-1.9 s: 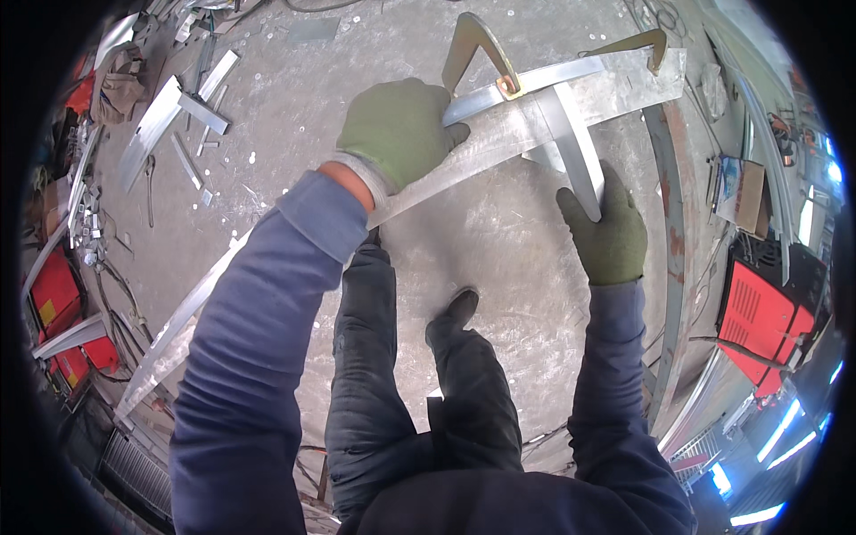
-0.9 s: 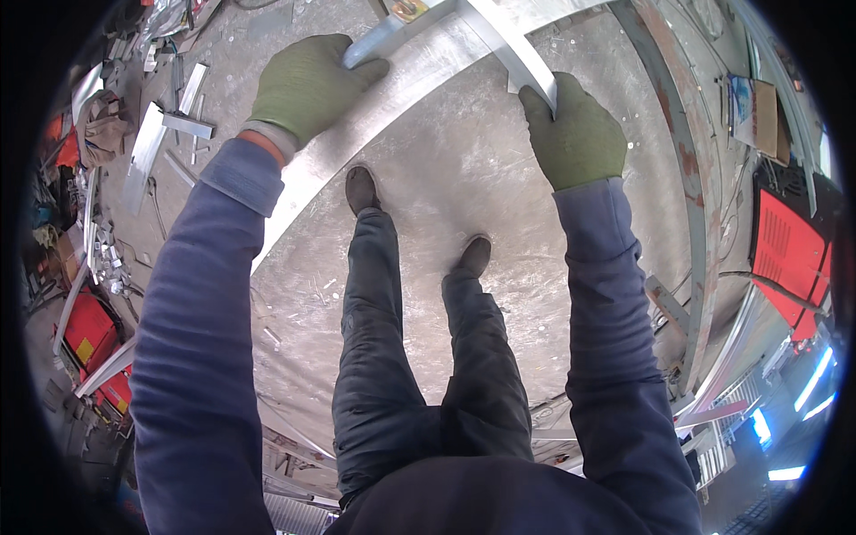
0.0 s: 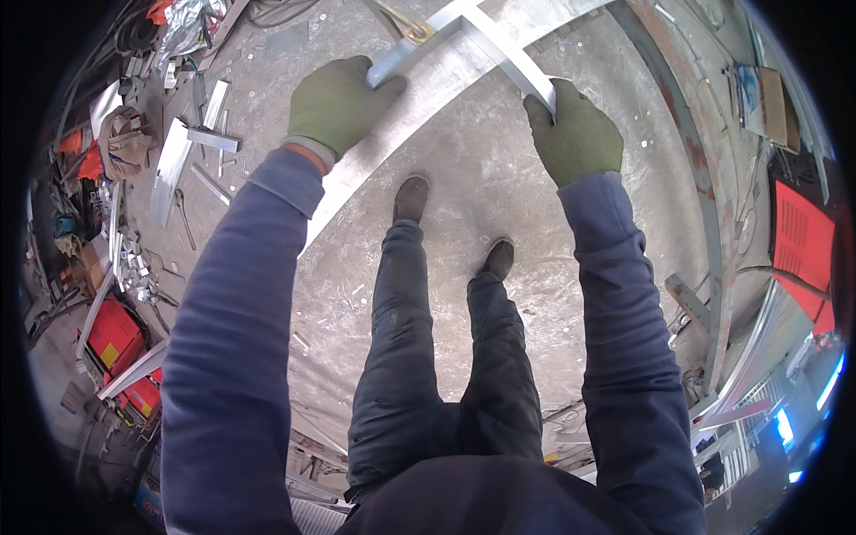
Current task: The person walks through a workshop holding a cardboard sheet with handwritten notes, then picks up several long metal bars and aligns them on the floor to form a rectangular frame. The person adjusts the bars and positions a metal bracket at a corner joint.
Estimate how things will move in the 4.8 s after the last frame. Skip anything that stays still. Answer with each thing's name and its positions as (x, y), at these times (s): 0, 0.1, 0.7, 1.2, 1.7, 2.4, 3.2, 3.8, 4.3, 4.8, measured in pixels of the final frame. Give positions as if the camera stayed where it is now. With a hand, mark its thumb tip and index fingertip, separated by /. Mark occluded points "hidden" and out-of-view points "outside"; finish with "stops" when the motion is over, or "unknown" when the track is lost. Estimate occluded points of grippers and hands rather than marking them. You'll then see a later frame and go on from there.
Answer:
handheld laser welding gun with hose: hidden hidden hidden hidden hidden (443, 514) (443, 514) (433, 504) (411, 531) (378, 530)
long thin silver metal bar: (532, 80) (538, 87) (635, 401) stops
left hand: (401, 83)/(367, 88) (397, 82)/(364, 86) (401, 152)/(382, 101) (500, 398)/(508, 366) (500, 472)/(500, 457) (533, 508)/(540, 501) (449, 529)/(452, 527) (441, 513)/(440, 512) outside outside
right hand: (532, 100)/(552, 91) (527, 99)/(549, 85) (539, 358)/(575, 322) (478, 489)/(484, 471) (438, 504)/(433, 491) (428, 503)/(418, 492) (428, 504)/(424, 496) (436, 514)/(434, 509) (431, 515)/(429, 509) (415, 509)/(414, 501)

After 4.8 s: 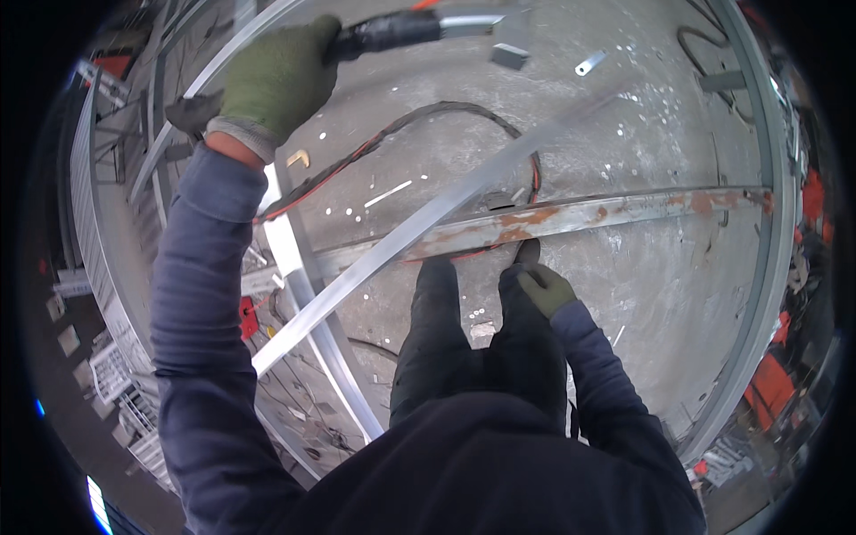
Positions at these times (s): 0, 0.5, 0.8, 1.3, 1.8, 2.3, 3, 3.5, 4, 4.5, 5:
handheld laser welding gun with hose: (448, 25) (470, 119) (482, 142) (531, 177) (598, 268) (627, 405) (675, 511) outside outside (692, 493) (694, 486)
long thin silver metal bar: (622, 482) (622, 482) (622, 482) (622, 482) (622, 482) (622, 482) (622, 482) (622, 482) (622, 482) (622, 482) (646, 445)
left hand: (327, 60)/(331, 39) (443, 124)/(440, 119) (459, 143)/(459, 136) (451, 148)/(459, 124) (348, 169)/(330, 149) (595, 255)/(607, 235) (694, 466)/(699, 458) (709, 517)/(713, 510) (697, 521)/(702, 514) (699, 469)/(699, 472) (696, 461)/(695, 461)
right hand: (521, 280)/(527, 268) (550, 217)/(543, 223) (537, 166)/(524, 173) (541, 178)/(537, 175) (609, 275)/(606, 271) (636, 415)/(630, 412) (689, 520)/(686, 515) outside outside (695, 507)/(692, 494) (699, 495)/(696, 479)

